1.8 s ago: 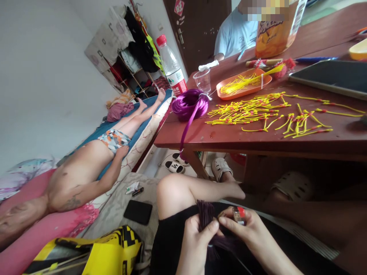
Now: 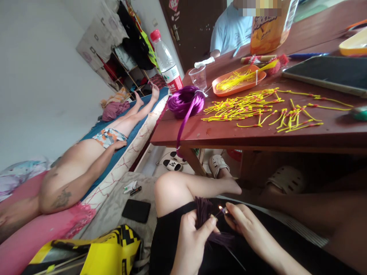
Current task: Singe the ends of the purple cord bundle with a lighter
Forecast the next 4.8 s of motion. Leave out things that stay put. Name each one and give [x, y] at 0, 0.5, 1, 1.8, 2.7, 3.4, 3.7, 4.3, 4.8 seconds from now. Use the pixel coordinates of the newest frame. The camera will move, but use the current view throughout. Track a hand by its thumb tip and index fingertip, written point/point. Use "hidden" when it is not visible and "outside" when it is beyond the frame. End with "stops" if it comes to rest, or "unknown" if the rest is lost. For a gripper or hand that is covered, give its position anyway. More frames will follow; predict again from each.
lighter with red button: [226, 212] [233, 208] [232, 210] [235, 208] [230, 212] [228, 213] [229, 212] [232, 206] [236, 211]
left hand: [215, 215]/[218, 229] [215, 213]/[218, 217] [225, 216]/[226, 222] [219, 215]/[220, 220] [215, 214]/[216, 226] [215, 216]/[216, 227] [218, 218]/[219, 228] [217, 218]/[218, 228] [220, 219]/[222, 223]
right hand: [225, 201]/[238, 226] [216, 214]/[221, 223] [215, 214]/[222, 225] [217, 211]/[220, 219] [227, 199]/[239, 223] [226, 200]/[239, 225] [227, 200]/[240, 226] [230, 195]/[235, 221] [217, 215]/[217, 221]

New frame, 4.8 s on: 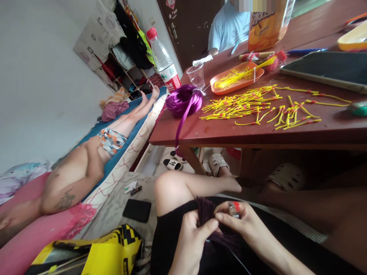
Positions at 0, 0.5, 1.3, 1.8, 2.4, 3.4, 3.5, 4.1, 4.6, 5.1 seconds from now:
lighter with red button: [235, 209] [233, 203] [229, 208] [226, 211] [236, 209] [237, 207] [237, 207] [238, 208] [231, 209] [228, 209]
left hand: [219, 218]/[221, 222] [210, 211]/[214, 222] [219, 216]/[220, 228] [219, 217]/[219, 226] [217, 216]/[218, 219] [218, 214]/[219, 224] [218, 214]/[219, 223] [214, 211]/[216, 219] stops
right hand: [216, 214]/[216, 219] [219, 207]/[224, 216] [227, 198]/[234, 220] [225, 200]/[234, 223] [218, 213]/[222, 222] [214, 211]/[219, 217] [214, 211]/[219, 216] [215, 212]/[219, 217] [227, 196]/[238, 221] [227, 199]/[235, 223]

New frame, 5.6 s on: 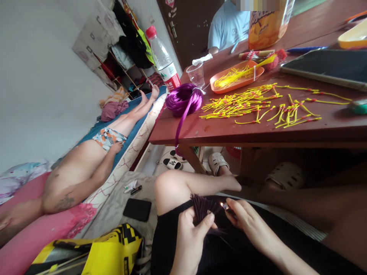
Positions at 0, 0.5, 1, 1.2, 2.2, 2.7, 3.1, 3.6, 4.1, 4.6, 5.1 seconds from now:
lighter with red button: [228, 208] [228, 209] [229, 208] [228, 208] [232, 199] [238, 211] [240, 211] [238, 202] [239, 208] [236, 197] [238, 207]
left hand: [212, 212]/[214, 223] [213, 213]/[215, 221] [213, 215]/[216, 219] [214, 215]/[216, 217] [213, 210]/[214, 219] [221, 215]/[223, 215] [216, 213]/[219, 213] [216, 211]/[219, 216] [221, 212]/[224, 217] [213, 210]/[216, 218] [217, 211]/[218, 216]
right hand: [227, 199]/[235, 221] [227, 198]/[234, 220] [227, 197]/[237, 219] [227, 197]/[237, 219] [222, 201]/[220, 210] [215, 213]/[215, 215] [216, 212]/[217, 216] [220, 205]/[218, 202] [216, 210]/[222, 219] [227, 200]/[223, 201] [215, 208]/[216, 217]

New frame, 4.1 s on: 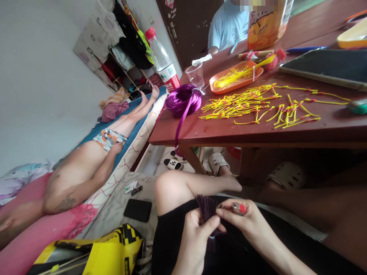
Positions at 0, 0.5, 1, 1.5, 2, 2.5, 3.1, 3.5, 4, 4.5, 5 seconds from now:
dark purple cord bundle: [207, 212] [202, 210] stops
lighter with red button: [239, 209] [236, 197] [238, 208] [237, 202] [229, 208] [228, 208] [229, 208] [228, 209] [228, 208] [228, 209] [231, 204]
left hand: [221, 213]/[224, 218] [213, 211]/[216, 219] [217, 211]/[218, 216] [212, 210]/[215, 218] [210, 209]/[213, 220] [211, 209]/[214, 221] [211, 210]/[215, 221] [213, 210]/[216, 221] stops
right hand: [215, 211]/[222, 220] [226, 200]/[223, 202] [215, 208]/[216, 217] [221, 203]/[221, 212] [226, 197]/[238, 222] [225, 198]/[237, 219] [226, 199]/[237, 219] [225, 199]/[236, 220] [227, 199]/[235, 219] [226, 200]/[233, 221] [226, 196]/[223, 212]

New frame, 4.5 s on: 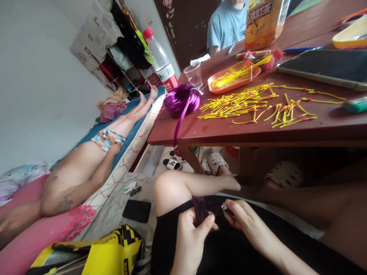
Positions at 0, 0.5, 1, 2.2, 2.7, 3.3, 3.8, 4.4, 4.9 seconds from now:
lighter with red button: [227, 209] [230, 204] [236, 209] [234, 210] [235, 207] [231, 205] [228, 209] [227, 210] [233, 208]
left hand: [213, 214]/[216, 221] [212, 212]/[215, 222] [219, 213]/[220, 215] [224, 222]/[224, 219] [217, 213]/[221, 219] [212, 211]/[217, 224] [214, 212]/[217, 224] [214, 212]/[217, 220] [216, 213]/[218, 216]
right hand: [225, 200]/[232, 221] [225, 196]/[222, 211] [214, 215]/[213, 211] [212, 217]/[219, 222] [214, 210]/[217, 217] [225, 197]/[227, 220] [226, 198]/[238, 223] [225, 199]/[236, 223] [213, 210]/[216, 215]

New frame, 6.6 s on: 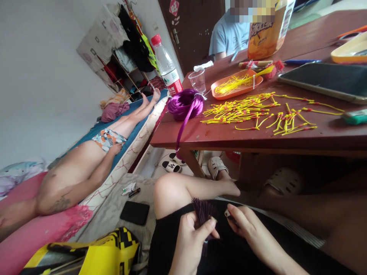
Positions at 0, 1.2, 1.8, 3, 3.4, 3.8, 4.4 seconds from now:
lighter with red button: [229, 215] [229, 213] [238, 211] stops
left hand: [215, 216]/[217, 228] [218, 222]/[221, 234] [221, 220]/[223, 228] [215, 215]/[216, 215] [224, 217]/[226, 231] [223, 219]/[225, 219] [218, 215]/[220, 228]
right hand: [225, 204]/[239, 228] [228, 201]/[238, 226] [216, 216]/[220, 223] [220, 214]/[222, 223] [221, 215]/[221, 215] [219, 213]/[221, 224] [218, 215]/[220, 222]

